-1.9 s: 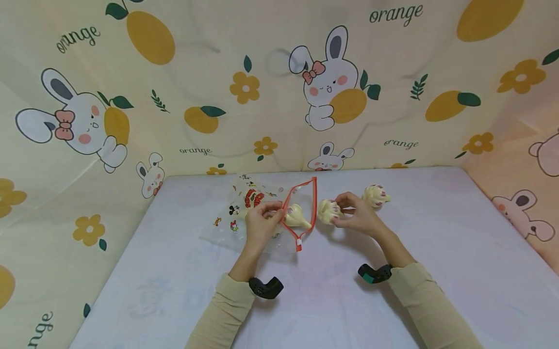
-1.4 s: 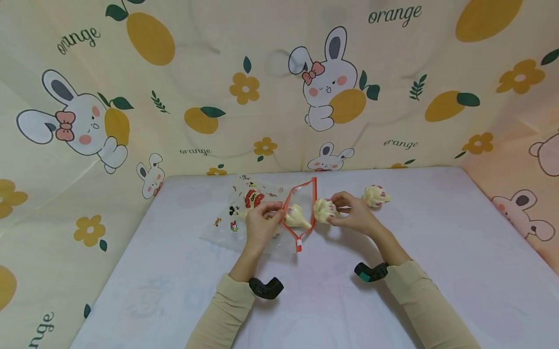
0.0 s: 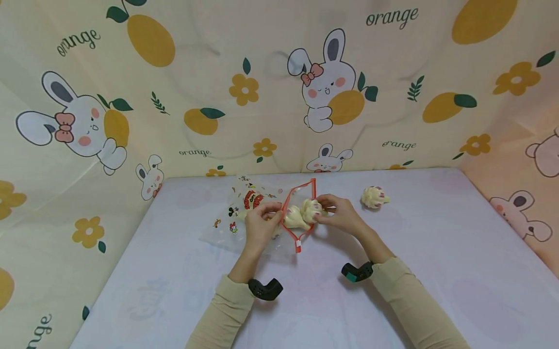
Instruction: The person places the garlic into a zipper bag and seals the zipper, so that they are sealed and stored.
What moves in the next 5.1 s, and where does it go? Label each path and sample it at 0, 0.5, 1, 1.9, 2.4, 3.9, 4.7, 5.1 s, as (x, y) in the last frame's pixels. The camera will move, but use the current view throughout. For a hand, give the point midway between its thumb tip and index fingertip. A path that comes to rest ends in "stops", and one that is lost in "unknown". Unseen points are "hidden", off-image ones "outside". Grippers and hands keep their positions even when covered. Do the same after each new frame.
white garlic bulb with purple streaks: (312, 210) (308, 210) (303, 214) (294, 219) stops
right hand: (320, 209) (315, 209) (311, 214) (309, 222) (315, 221) (343, 201) (363, 192) (374, 189)

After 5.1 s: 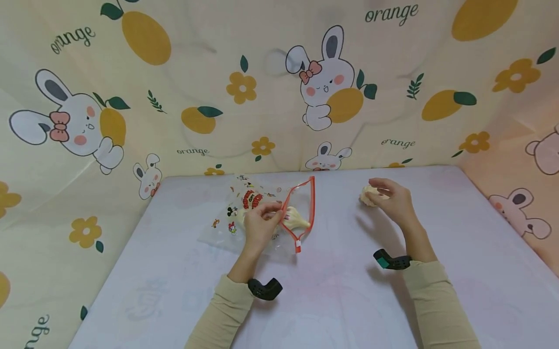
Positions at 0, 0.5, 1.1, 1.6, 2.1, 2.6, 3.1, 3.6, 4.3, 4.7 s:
white garlic bulb with purple streaks: (370, 196) (371, 196) (372, 195) (372, 195) (372, 195) (371, 196) (369, 196) (366, 196) (357, 196) (351, 198)
right hand: (373, 187) (380, 186) (381, 190) (379, 193) (378, 194) (379, 196) (378, 194) (373, 194) (364, 195) (359, 195)

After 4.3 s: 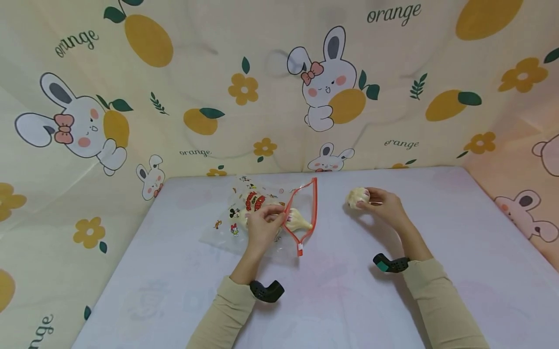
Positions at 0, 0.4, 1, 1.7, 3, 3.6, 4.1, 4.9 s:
white garlic bulb with purple streaks: (359, 198) (353, 199) (345, 199) (335, 199) (319, 204) (314, 208) (310, 209) (306, 210)
right hand: (366, 196) (361, 197) (353, 197) (343, 198) (327, 203) (322, 207) (318, 208) (314, 209)

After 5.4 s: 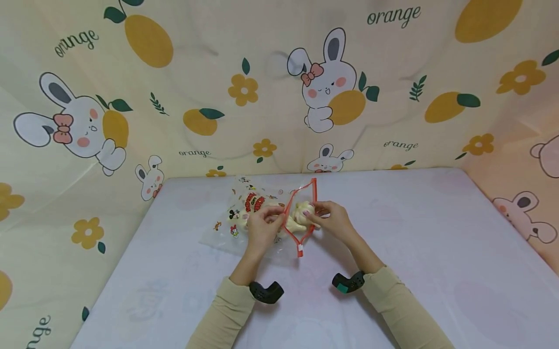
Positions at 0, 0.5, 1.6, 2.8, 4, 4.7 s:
left hand: (290, 213) (290, 213) (290, 213) (298, 217) (300, 245) (302, 263)
right hand: (314, 210) (315, 213) (310, 218) (322, 229) (312, 263) (308, 264)

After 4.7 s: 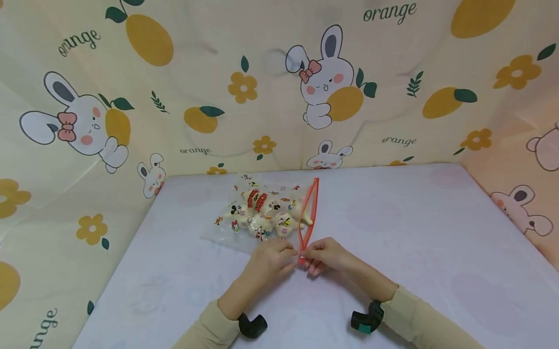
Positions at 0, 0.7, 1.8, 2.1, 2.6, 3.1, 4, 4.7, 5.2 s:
right hand: (307, 258) (306, 261) (305, 254) (306, 251) (308, 245) (308, 246) (308, 248) (309, 246) (310, 241)

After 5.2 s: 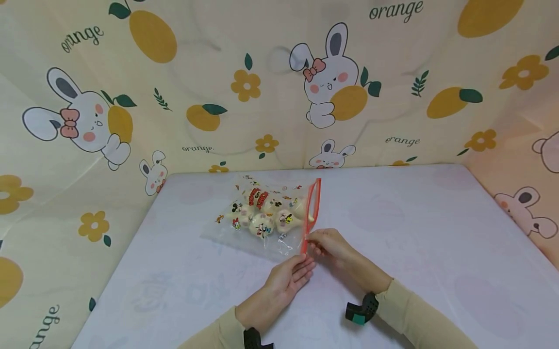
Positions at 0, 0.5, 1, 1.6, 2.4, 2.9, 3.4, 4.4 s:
clear cartoon-print zipper bag with red zip: (268, 215) (269, 215) (268, 215) (269, 215) (267, 212) (269, 214) (272, 217) (278, 221)
white garlic bulb with purple streaks: (300, 207) (300, 207) (300, 207) (300, 207) (295, 198) (297, 198) (297, 199) (305, 203)
left hand: (312, 254) (313, 254) (313, 254) (313, 253) (312, 251) (316, 256) (319, 259) (326, 268)
right hand: (313, 240) (314, 234) (314, 226) (315, 222) (315, 215) (320, 204) (322, 197) (335, 188)

